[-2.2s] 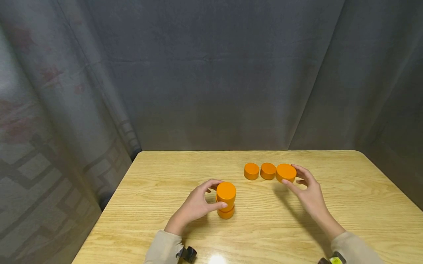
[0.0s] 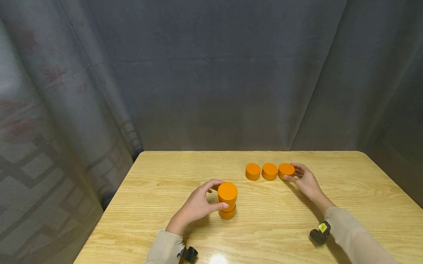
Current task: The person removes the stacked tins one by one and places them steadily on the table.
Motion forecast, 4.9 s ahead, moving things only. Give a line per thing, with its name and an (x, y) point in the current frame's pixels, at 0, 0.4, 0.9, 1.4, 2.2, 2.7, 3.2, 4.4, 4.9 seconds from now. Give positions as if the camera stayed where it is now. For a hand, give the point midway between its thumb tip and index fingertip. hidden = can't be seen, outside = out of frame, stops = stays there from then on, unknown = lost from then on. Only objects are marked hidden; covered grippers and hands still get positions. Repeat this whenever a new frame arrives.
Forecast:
right hand: (293, 171) (292, 171) (293, 172) (297, 169) (292, 169) (283, 173) (274, 177) (246, 188) (237, 189)

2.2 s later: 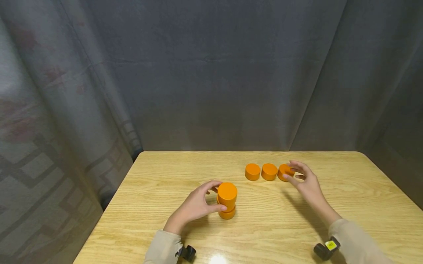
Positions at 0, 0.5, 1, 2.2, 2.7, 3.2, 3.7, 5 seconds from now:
right hand: (291, 169) (283, 173) (273, 177) (245, 188) (237, 189) (232, 191) (230, 193) (236, 194)

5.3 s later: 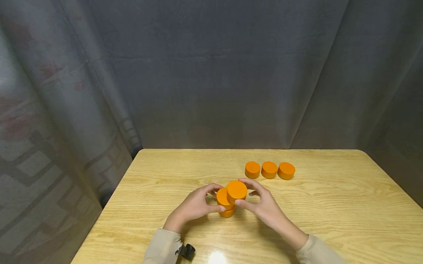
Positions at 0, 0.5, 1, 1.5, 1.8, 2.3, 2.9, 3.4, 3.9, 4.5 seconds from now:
round orange tin: (237, 192) (245, 192) (252, 191) (263, 188) (267, 187) (272, 186) (281, 184) (288, 183) (294, 180) (302, 176)
right hand: (239, 192) (248, 191) (256, 189) (267, 186) (271, 185) (277, 184) (286, 183) (294, 182) (300, 179) (308, 174)

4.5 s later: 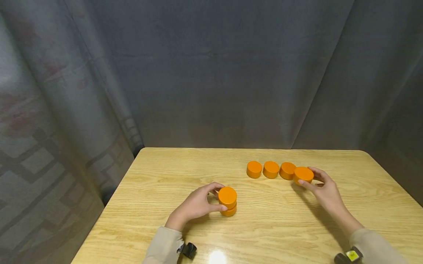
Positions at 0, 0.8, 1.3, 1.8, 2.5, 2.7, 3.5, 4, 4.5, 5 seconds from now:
right hand: (310, 174) (314, 171) (314, 170) (311, 170) (311, 172) (314, 171) (316, 168) (305, 170) (293, 175) (282, 181)

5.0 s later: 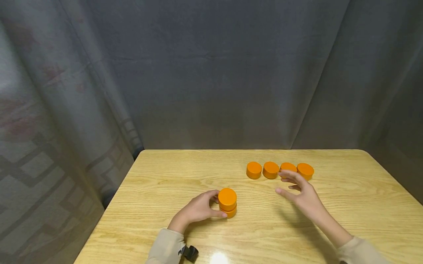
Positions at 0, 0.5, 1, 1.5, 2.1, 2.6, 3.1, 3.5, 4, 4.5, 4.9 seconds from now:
right hand: (282, 181) (272, 184) (260, 189) (249, 191) (238, 194) (232, 196) (229, 198) (228, 199) (228, 200) (230, 199) (233, 200)

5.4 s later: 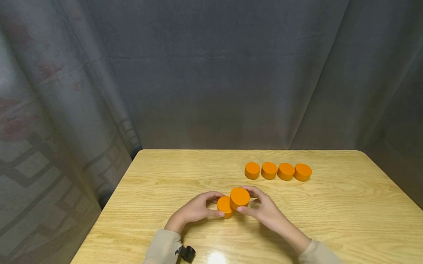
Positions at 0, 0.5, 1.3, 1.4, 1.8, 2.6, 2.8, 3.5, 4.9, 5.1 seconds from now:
round orange tin: (240, 199) (248, 197) (261, 195) (262, 195) (268, 194) (283, 192) (287, 191) (301, 187) (322, 179) (324, 179)
right hand: (241, 200) (250, 197) (263, 195) (265, 195) (271, 194) (287, 191) (290, 191) (306, 189) (329, 181) (331, 180)

